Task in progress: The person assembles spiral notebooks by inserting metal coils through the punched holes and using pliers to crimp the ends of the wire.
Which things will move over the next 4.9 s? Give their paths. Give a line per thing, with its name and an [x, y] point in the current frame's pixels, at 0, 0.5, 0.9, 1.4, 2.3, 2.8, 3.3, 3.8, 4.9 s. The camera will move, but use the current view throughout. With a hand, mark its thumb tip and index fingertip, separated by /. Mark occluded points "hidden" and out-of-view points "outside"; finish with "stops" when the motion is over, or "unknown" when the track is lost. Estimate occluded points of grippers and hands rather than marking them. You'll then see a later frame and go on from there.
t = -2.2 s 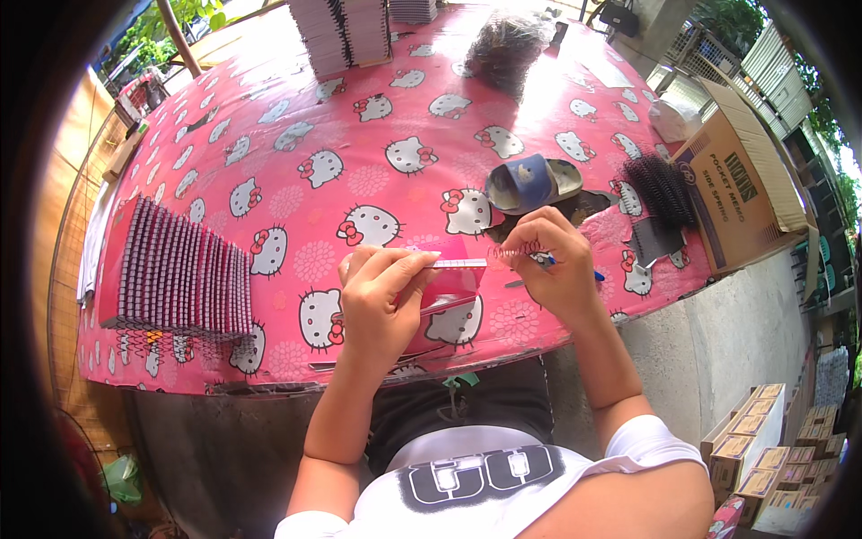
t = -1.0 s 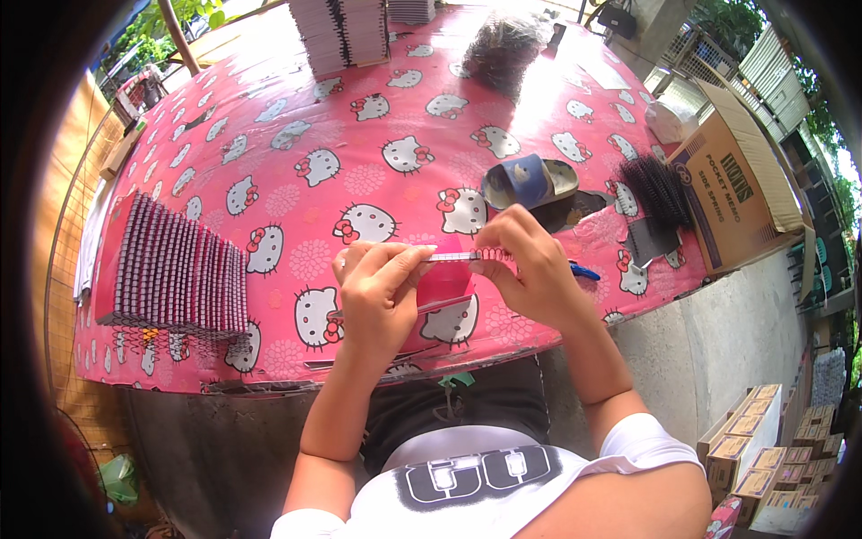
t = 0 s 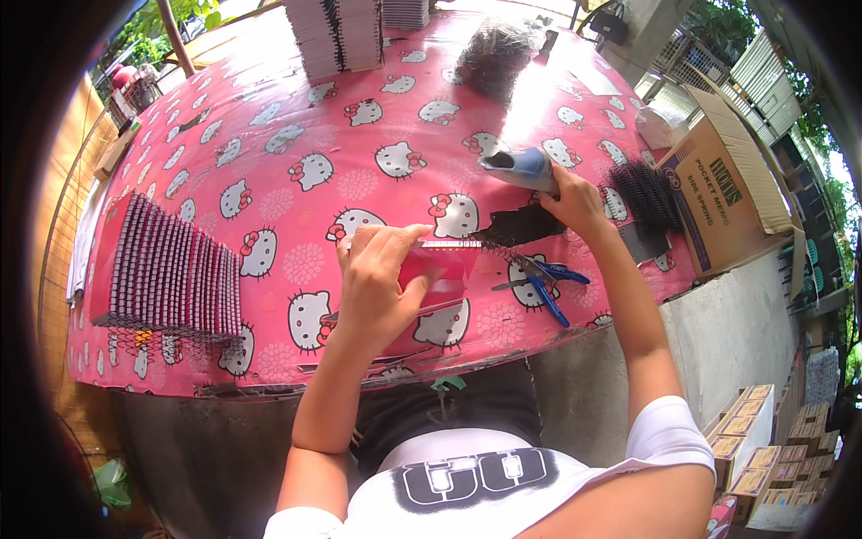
blue slide sandal: [523, 168] [482, 213] [469, 217] [424, 200] [515, 184] stops
blue-handled pliers: [544, 280] [544, 280] [544, 280] [544, 280] [478, 318] [459, 329] [540, 277] stops
pink notebook: [436, 265] [421, 273] [426, 275] [424, 274] [406, 265] [388, 264] [117, 248] [106, 255] [106, 255]
black spiral coil: [496, 249] [472, 259] [457, 264] [429, 254] [433, 254] [368, 260] [99, 239] hidden hidden
left hand: [432, 264]/[428, 238] [437, 276]/[422, 245] [414, 268]/[386, 235] [376, 266]/[361, 233] [413, 297]/[410, 288] [333, 311]/[326, 310] [83, 296]/[82, 295] [398, 231]/[395, 198] [425, 284]/[421, 267]
right hand: [544, 203]/[551, 175] [491, 228]/[504, 203] [486, 238]/[471, 206] [456, 217]/[455, 186] [475, 334]/[474, 288] [459, 336]/[441, 309] [550, 247]/[566, 221] [592, 206]/[598, 198] [470, 273]/[468, 263]

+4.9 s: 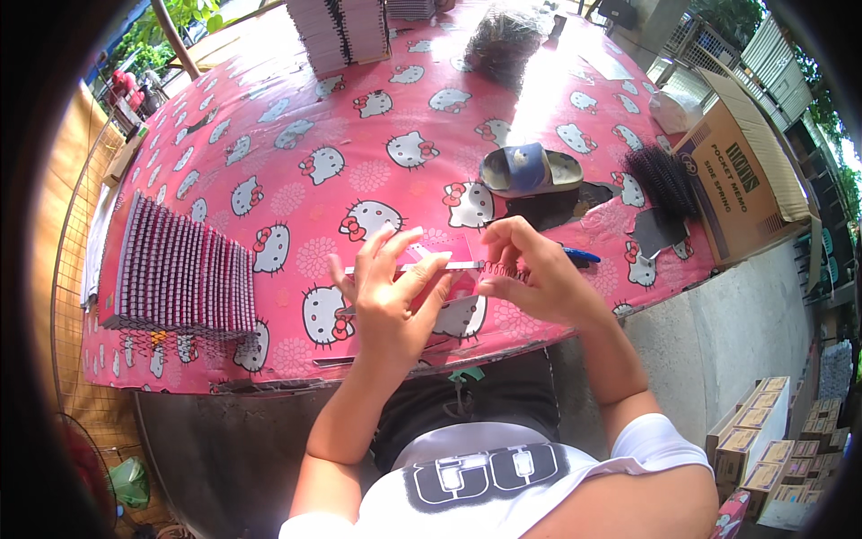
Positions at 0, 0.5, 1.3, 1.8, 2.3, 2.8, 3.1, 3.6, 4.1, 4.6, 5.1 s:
blue slide sandal: [531, 171] [531, 171] [544, 148] [572, 199] [468, 190] [518, 166] [527, 183] stops
blue-handled pliers: [576, 257] [576, 257] [576, 257] [576, 257] [576, 257] [576, 257] [548, 270] [485, 309] [536, 274] stops
pink notebook: [438, 278] [447, 278] [441, 275] [443, 260] [432, 263] [440, 262] [417, 245] [421, 255] [416, 252] [73, 250] [112, 260]
black spiral coil: [504, 269] [471, 262] [489, 268] [476, 249] [453, 237] [455, 233] [458, 233] [448, 243] [427, 238] [101, 254] [126, 259]
left hand: [440, 274]/[435, 256] [448, 274]/[446, 255] [452, 277]/[444, 249] [453, 261]/[443, 222] [389, 229]/[384, 208] [392, 230]/[386, 218] [434, 295]/[451, 279] [420, 305]/[426, 278] [398, 290]/[396, 270] [73, 398]/[66, 358] [76, 403]/[69, 388]
right hand: [485, 262]/[483, 252] [472, 273]/[485, 258] [542, 186]/[541, 162] [532, 223]/[527, 184] [493, 206]/[484, 166] [553, 183]/[556, 156] [551, 283]/[565, 242] [491, 333]/[487, 289] [540, 290]/[547, 257] [84, 166]/[98, 129] [258, 149]/[256, 88]

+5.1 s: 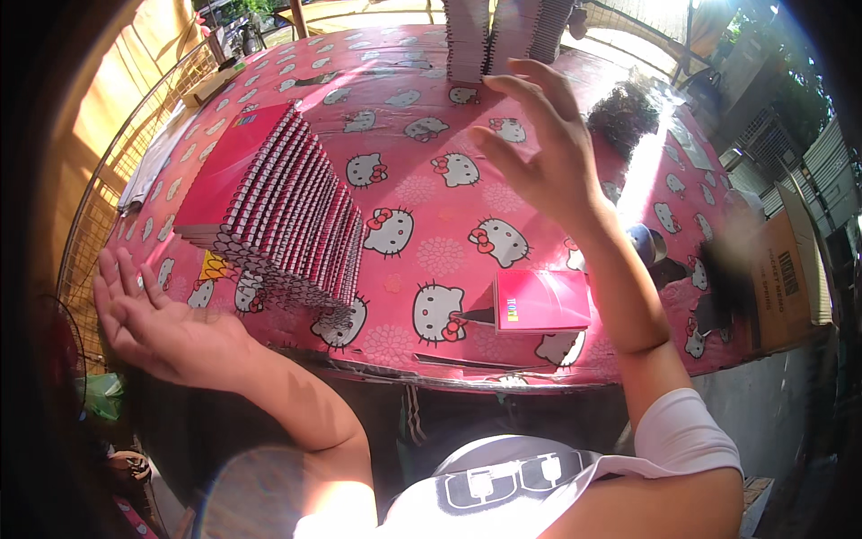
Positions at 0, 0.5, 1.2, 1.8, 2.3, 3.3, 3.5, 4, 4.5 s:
blue slide sandal: [646, 247] [646, 247] [646, 247] [646, 247] [646, 247] [646, 247] [646, 247] [641, 254] [612, 263]
blue-handled pliers: [676, 324] [697, 321] stops
pink notebook: [541, 299] [516, 300] [524, 292] [532, 294] [547, 297] [540, 299] [540, 301] [522, 295] [520, 294]
black spiral coil: hidden hidden [617, 271] [611, 279] [606, 286] [613, 287] [608, 287] [617, 307] [608, 301]
left hand: [110, 298]/[102, 273] [561, 280]/[553, 279] [564, 289]/[566, 270] [574, 286]/[571, 276] [596, 294]/[585, 283] [580, 297]/[587, 273] [577, 297]/[584, 275] [581, 305]/[590, 281] [580, 302]/[581, 275]
right hand: [473, 133]/[495, 78] [717, 280]/[721, 274] [623, 291]/[628, 272] [664, 156]/[662, 156] [608, 288]/[609, 282] [605, 290]/[615, 278] [602, 289]/[610, 281] [659, 254]/[671, 240] [631, 275]/[637, 258]

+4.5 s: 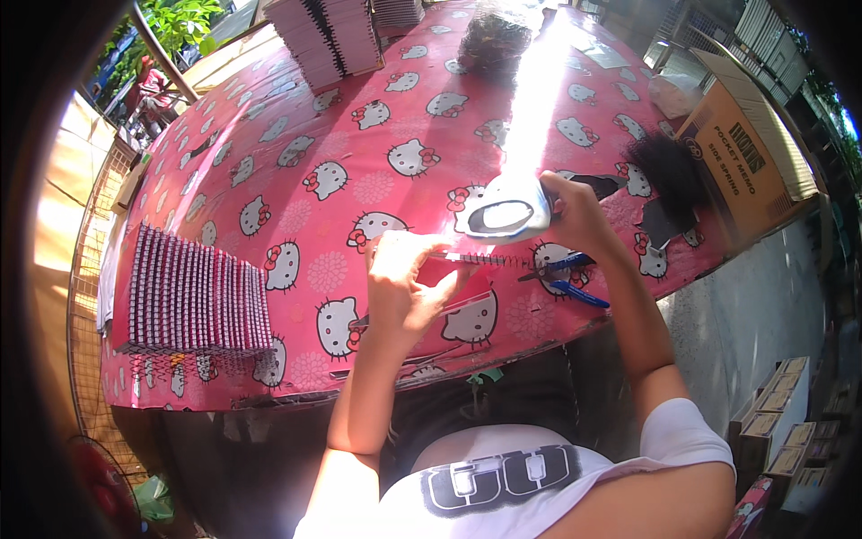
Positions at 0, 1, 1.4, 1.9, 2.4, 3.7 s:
blue slide sandal: [504, 210] [459, 208] [498, 191] stops
pink notebook: [442, 272] [439, 280] [353, 234] [331, 283] [325, 291] [357, 210]
black spiral coil: [493, 260] [455, 255] [336, 209] [316, 266] [311, 273] [369, 201]
flat clear plastic bag: [599, 51] [599, 51] [599, 51] [593, 56] [594, 61] [609, 83]
left hand: [462, 273]/[446, 246] [382, 247]/[386, 235] [296, 231]/[304, 236] [282, 274]/[288, 278] [280, 280]/[286, 280] [354, 265]/[338, 251]
right hand: [528, 216]/[528, 195] [476, 233]/[455, 197] [554, 134]/[564, 114] [611, 65]/[621, 75] [628, 71]/[635, 72] [564, 293]/[566, 245]

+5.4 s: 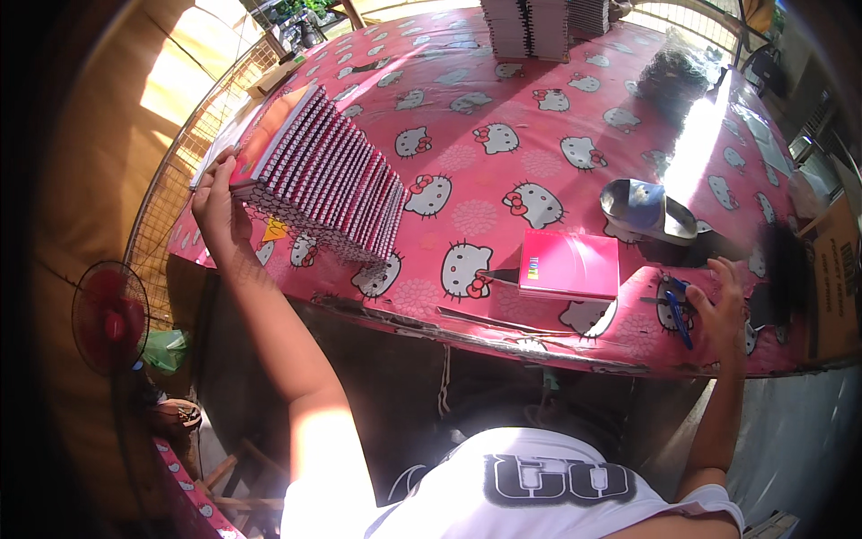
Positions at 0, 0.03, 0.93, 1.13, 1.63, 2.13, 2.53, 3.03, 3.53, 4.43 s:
blue slide sandal: [649, 212] [649, 212] [649, 212] [649, 212] [649, 212] [649, 212] [649, 212] [649, 212] [657, 233] [649, 204]
pink notebook: [570, 263] [570, 263] [593, 257] [596, 264] [601, 260] [599, 259] [600, 262] [601, 264] [594, 261] [589, 261]
black spiral coil: hidden hidden [673, 265] [652, 263] [668, 251] [649, 253] [628, 250] [640, 266] [630, 263] [618, 250]
left hand: [227, 158]/[224, 149] [228, 154]/[226, 145] [585, 243]/[595, 229] [604, 259]/[609, 239] [611, 249]/[608, 236] [605, 251]/[607, 234] [602, 255]/[608, 235] [601, 260]/[607, 242] [602, 265]/[605, 231] [571, 244]/[572, 200]
right hand: [690, 287]/[712, 262] [719, 274]/[739, 256] [695, 278]/[697, 256] [656, 279]/[658, 262] [657, 255]/[661, 241] [636, 255]/[644, 239] [631, 244]/[637, 243] [648, 231]/[659, 227] [667, 250]/[669, 225] [646, 232]/[644, 194]

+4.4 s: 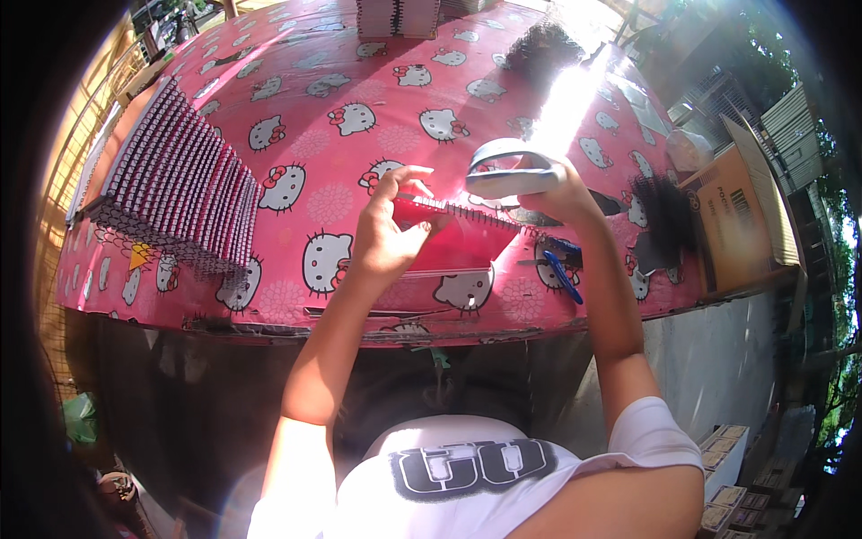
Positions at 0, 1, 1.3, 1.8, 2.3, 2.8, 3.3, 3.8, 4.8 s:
blue-handled pliers: [558, 261] [557, 264] [502, 288] [477, 301] [564, 259] stops
pink notebook: [455, 234] [437, 236] [438, 229] [433, 237] [263, 170] [134, 128] [119, 137] stops
pink notebook: hidden [477, 249] [477, 249] [477, 249] [477, 249] [477, 249] [477, 249] [464, 233] [476, 234]
black spiral coil: [485, 218] [460, 240] [457, 228] [461, 237] [295, 168] [164, 125] [137, 133] hidden hidden
left hand: [434, 220]/[430, 173] [446, 263]/[445, 236] [444, 262]/[434, 246] [426, 271]/[438, 255] [368, 238]/[360, 212] [64, 179]/[103, 157] [406, 189]/[407, 146] [438, 220]/[447, 206] [457, 223]/[466, 209]
right hand: [512, 198]/[508, 161] [552, 273]/[567, 245] [496, 307]/[502, 271] [476, 305]/[465, 290] [412, 238]/[372, 184] [156, 86]/[169, 58] [639, 189]/[657, 184] [646, 214]/[650, 211] [568, 218]/[575, 202]

